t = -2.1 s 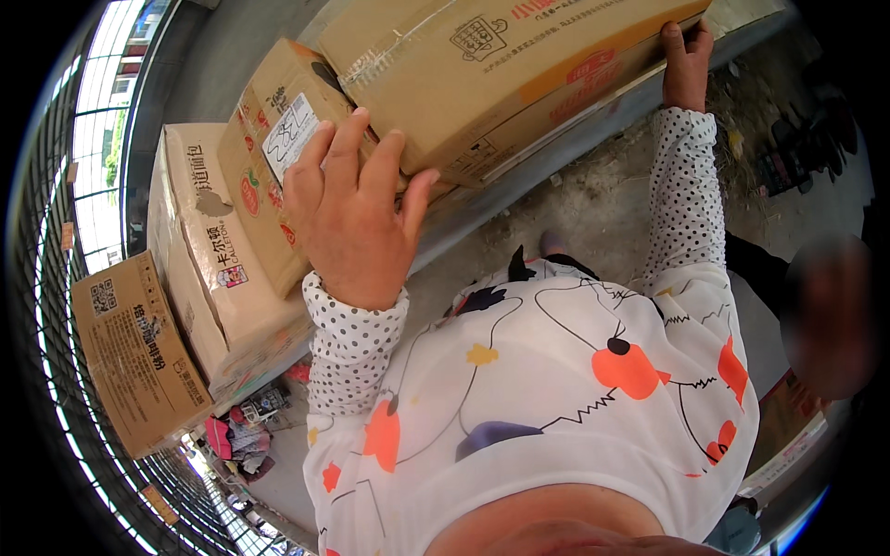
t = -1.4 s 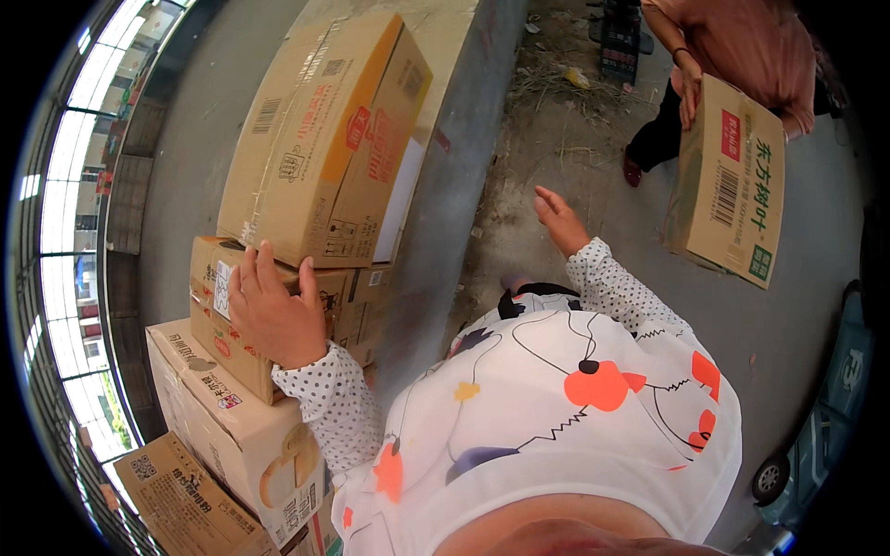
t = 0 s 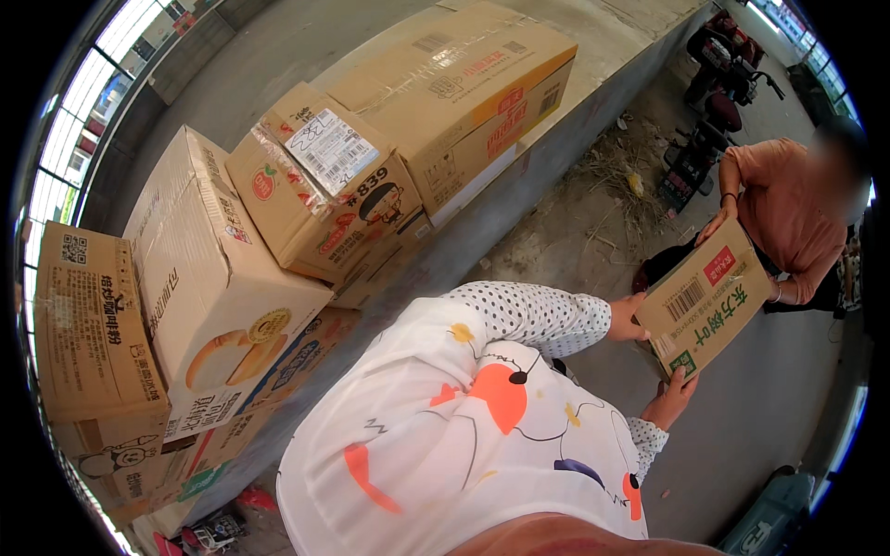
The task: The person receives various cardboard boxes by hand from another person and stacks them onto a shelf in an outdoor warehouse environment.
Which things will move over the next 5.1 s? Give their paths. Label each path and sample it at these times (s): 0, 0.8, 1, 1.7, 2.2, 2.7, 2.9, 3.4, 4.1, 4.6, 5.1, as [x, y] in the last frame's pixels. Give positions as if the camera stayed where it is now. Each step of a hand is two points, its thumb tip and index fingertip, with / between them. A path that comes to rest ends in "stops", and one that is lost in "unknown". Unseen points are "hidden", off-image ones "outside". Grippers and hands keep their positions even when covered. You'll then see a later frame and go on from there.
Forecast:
jasmine tea box with green flower print: [702, 299] [620, 56] [449, 4] [294, 88] [372, 67] [361, 85] [299, 103] [293, 132] [485, 46] [448, 64] [448, 51]
left hand: [645, 339]/[641, 291] [535, 295]/[562, 255] [404, 248]/[307, 185] [309, 245]/[204, 214] [219, 174]/[128, 133] [185, 70]/[139, 84] [132, 141]/[107, 126] [150, 207]/[121, 167] [362, 18]/outside [354, 85]/[332, 38] [436, 205]/[418, 141]
right hand: [686, 368]/[695, 362] [800, 214]/[785, 165] [745, 46]/outside [470, 33]/[440, 9] [584, 7]/outside [491, 21]/outside outside outside outside [569, 0]/outside [576, 115]/[577, 92]

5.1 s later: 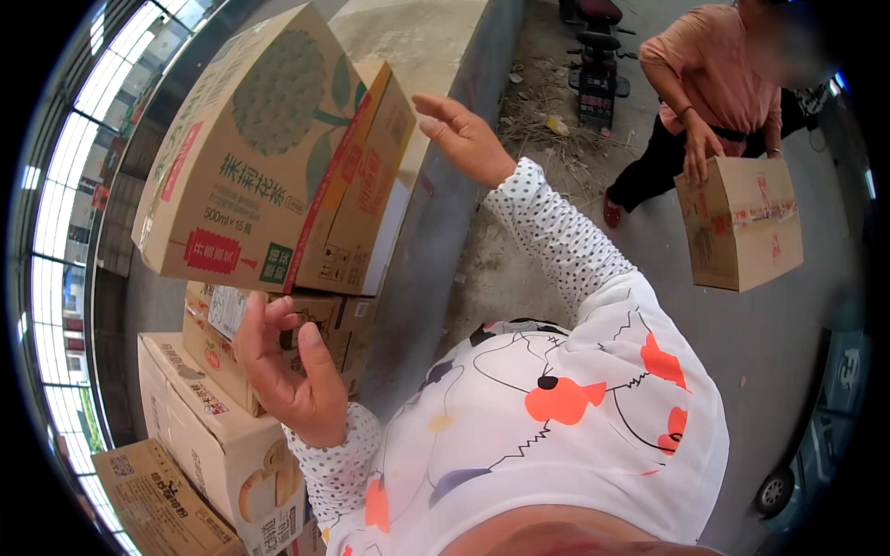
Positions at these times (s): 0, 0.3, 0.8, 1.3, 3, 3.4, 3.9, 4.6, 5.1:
jasmine tea box with green flower print: [250, 153] [250, 153] [250, 153] [250, 153] [250, 153] [250, 153] [274, 125] [278, 122] [264, 131]
sweet bean sauce box with red grid print: [740, 222] [740, 222] [740, 222] [632, 209] [138, 364] [140, 370] [136, 378] [131, 341] [126, 342]
left hand: [299, 329]/[250, 295] [427, 279]/[423, 239] [601, 279]/[580, 227] [586, 306]/[575, 225] [212, 452]/[159, 502] [209, 454]/[156, 501] [206, 395]/[64, 405] [178, 410]/[79, 393] [180, 405]/[92, 399]
right hand: [426, 124]/[419, 98] [576, 237]/[570, 228] [766, 330]/[756, 311] [755, 305]/[739, 267] [89, 172]/[105, 152] [88, 215]/[99, 187] [240, 273]/[157, 196] [232, 232]/[177, 211] [234, 242]/[171, 214]

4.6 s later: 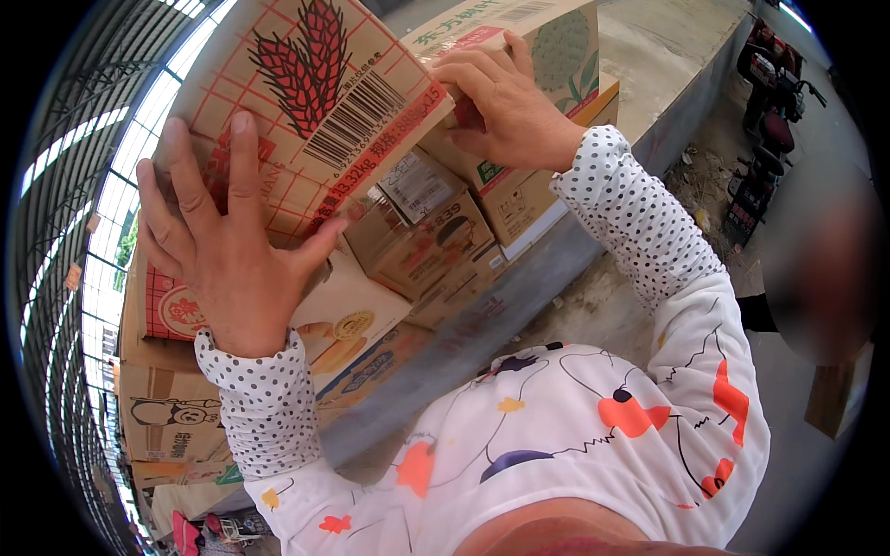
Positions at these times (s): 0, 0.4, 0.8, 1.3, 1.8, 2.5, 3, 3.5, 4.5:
jasmine tea box with green flower print: [521, 76] [509, 75] [506, 85] stops
sweet bean sauce box with red grid print: [285, 153] [275, 152] [255, 159] stops
small brown soap box with black text: hidden hidden [781, 324] [781, 324] [765, 320] [702, 282] [694, 137] [627, 115] [606, 113]
left hand: [311, 222]/[253, 112] [318, 218]/[256, 131] [536, 333]/[542, 275] [627, 316]/[642, 278] [728, 334]/[722, 278] [650, 337]/[643, 269] [674, 212]/[649, 150] [635, 145]/[633, 106] [602, 150]/[597, 107]
right hand: [458, 126]/[435, 76] [459, 133]/[434, 73] [620, 276]/[634, 236] [800, 405]/[808, 408] [779, 392]/[780, 384] [748, 328]/[749, 317] [760, 177]/[746, 171] [666, 105]/[666, 112] [635, 99]/[630, 103]

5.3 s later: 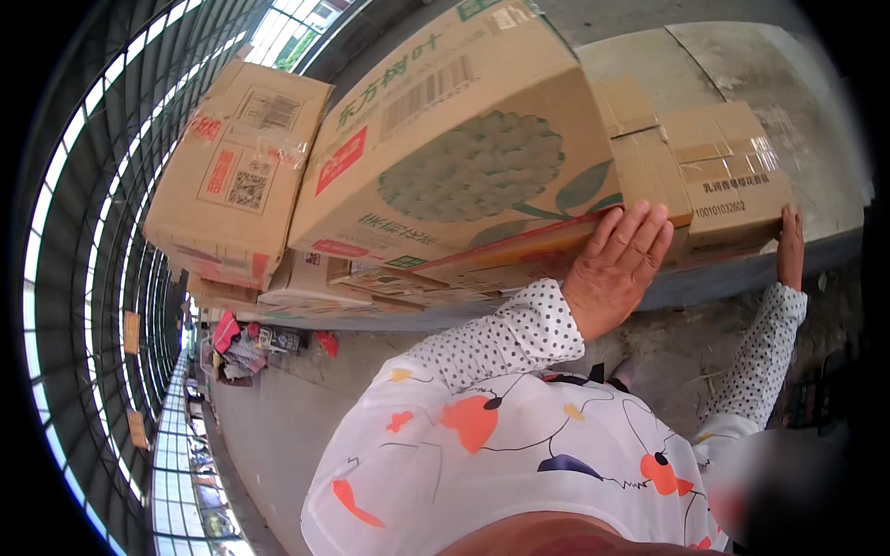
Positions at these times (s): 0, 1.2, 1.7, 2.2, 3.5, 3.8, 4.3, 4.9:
small brown soap box with black text: [726, 174] [719, 241] stops
cardboard box with green trim: hidden outside outside [734, 536] [828, 293] [768, 162] [711, 93] [744, 97]
left hand: [637, 283]/[658, 226] [642, 251]/[655, 205] [694, 470]/[740, 435] [713, 523]/[753, 495] [731, 356]/[740, 204] [677, 311]/[684, 217] [646, 297]/[663, 232] [637, 294]/[655, 232]
right hand: [785, 206]/[781, 196] [667, 452]/[673, 451] outside outside unknown

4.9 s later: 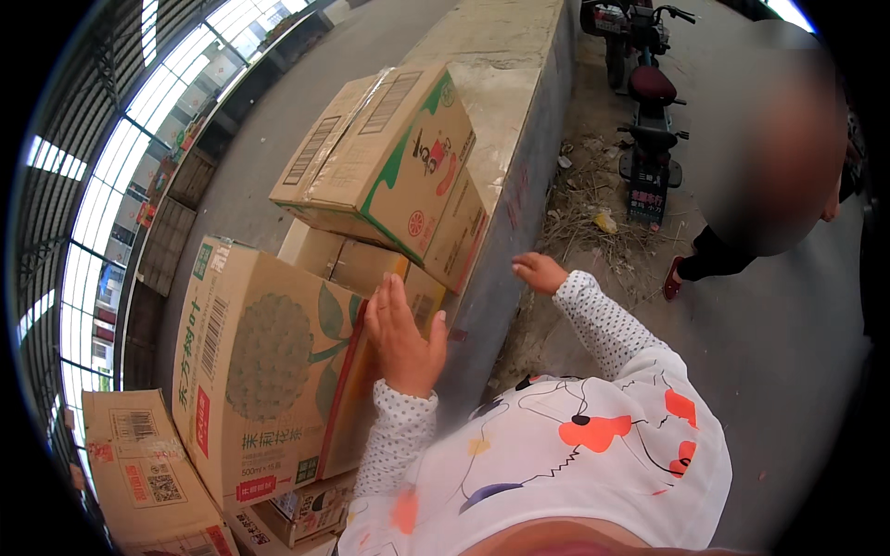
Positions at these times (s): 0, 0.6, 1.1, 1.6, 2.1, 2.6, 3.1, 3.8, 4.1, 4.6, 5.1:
hot pot sauce box with orange print: hidden hidden [860, 243] [860, 243] [766, 333] [724, 340] [643, 320] [236, 258] [186, 308] [181, 348] [159, 375]
left hand: [437, 315]/[398, 274] [447, 311]/[411, 271] [441, 306]/[409, 268] [433, 304]/[406, 268] [442, 301]/[413, 265] [448, 305]/[416, 268] [521, 367]/[479, 299] [192, 461]/[136, 467] [198, 454]/[147, 483] [210, 453]/[153, 479] [218, 452]/[164, 475]
right hand: [517, 270]/[519, 260] [612, 411]/[618, 407] [595, 406]/[599, 400] [701, 377]/[698, 379] [780, 379]/[770, 375] [756, 381]/[747, 373] [723, 362]/[704, 343] outside [259, 46]/[236, 96] [223, 101]/[221, 126] [231, 166]/[231, 160]

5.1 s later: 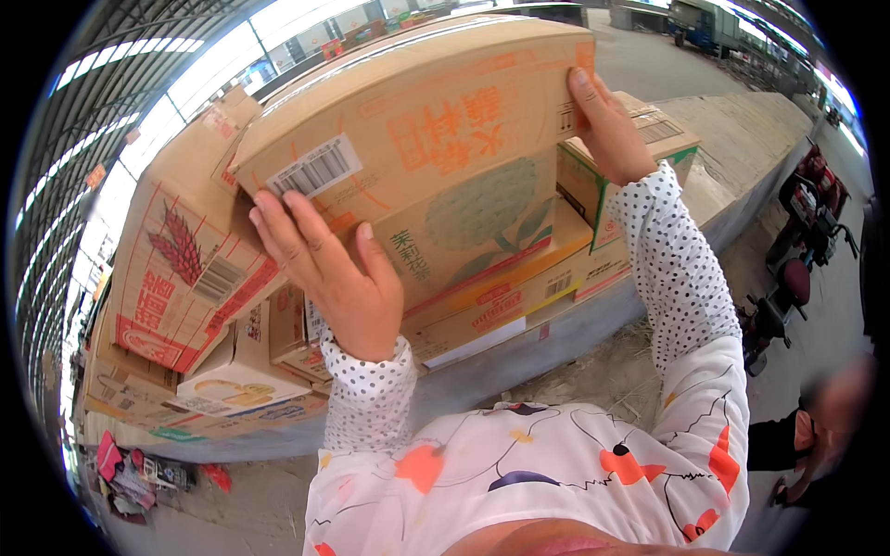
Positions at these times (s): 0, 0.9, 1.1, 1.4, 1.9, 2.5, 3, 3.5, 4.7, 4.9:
hot pot sauce box with orange print: [417, 118] [547, 147] stops
white and red Wahaha water box: hidden hidden hidden hidden hidden hidden hidden [772, 451] [694, 335] [771, 272]
left hand: [346, 234]/[273, 198] [525, 283]/[517, 235] [574, 319]/[585, 274] [606, 372]/[634, 337] [618, 369]/[646, 338] [640, 383]/[668, 359] [698, 410]/[703, 389] [687, 415]/[697, 384] [604, 455]/[604, 360] [587, 505]/[582, 411]
right hand: [568, 71]/[542, 66] [662, 347]/[657, 331] [674, 390]/[667, 378] [697, 410]/[697, 396] [748, 488]/[753, 483] outside [738, 541]/[736, 529] [699, 521]/[703, 492] [798, 433]/[822, 376] unknown

